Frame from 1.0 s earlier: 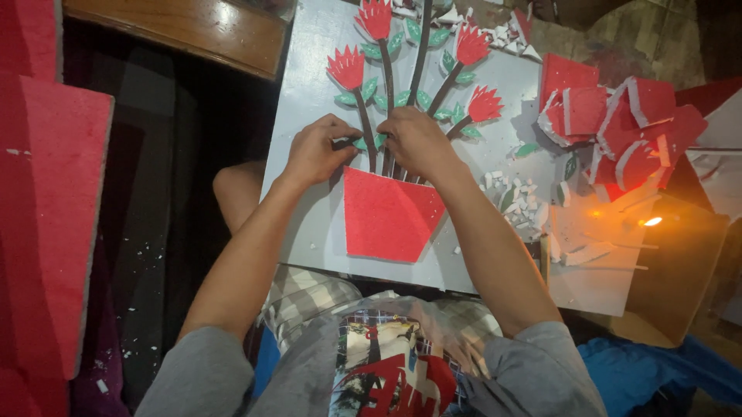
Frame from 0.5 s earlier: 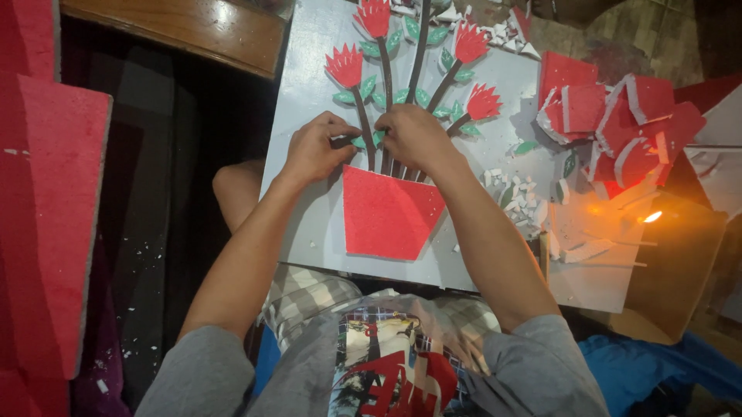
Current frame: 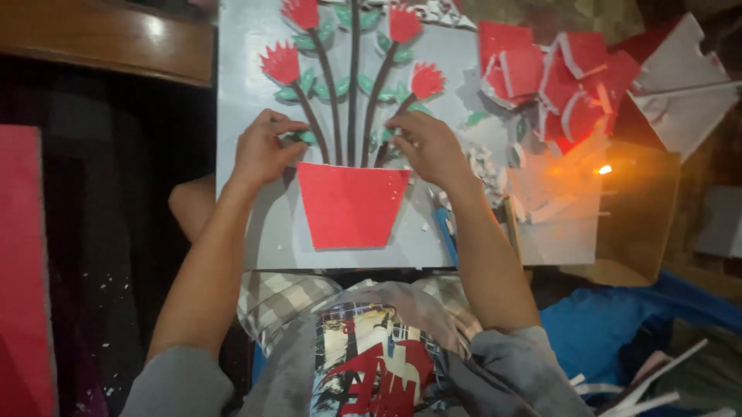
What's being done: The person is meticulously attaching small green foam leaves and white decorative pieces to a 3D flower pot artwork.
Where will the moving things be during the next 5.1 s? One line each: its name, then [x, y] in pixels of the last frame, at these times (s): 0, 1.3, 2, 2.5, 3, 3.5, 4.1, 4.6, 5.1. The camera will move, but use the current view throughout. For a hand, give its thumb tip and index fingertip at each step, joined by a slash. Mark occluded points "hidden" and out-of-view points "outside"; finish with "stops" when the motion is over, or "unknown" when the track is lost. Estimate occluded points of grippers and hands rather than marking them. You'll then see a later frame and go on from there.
small green foam leaf: [387, 136] [361, 165] [399, 211] [403, 199] [414, 204] [427, 213] stops
craft knife with yellowish handle: [511, 220] [511, 220] [506, 210] [517, 230] [457, 227] [433, 244] stops
left hand: [302, 150]/[306, 131] [295, 148]/[297, 121] [393, 218]/[392, 201] [396, 204]/[401, 191] [406, 209]/[413, 190] [419, 215]/[428, 196] [419, 219]/[427, 201] stops
right hand: [394, 142]/[387, 124] [375, 168]/[368, 155] [500, 224]/[499, 217] [514, 253]/[522, 234] [466, 241]/[462, 230] [441, 262]/[439, 236] stops

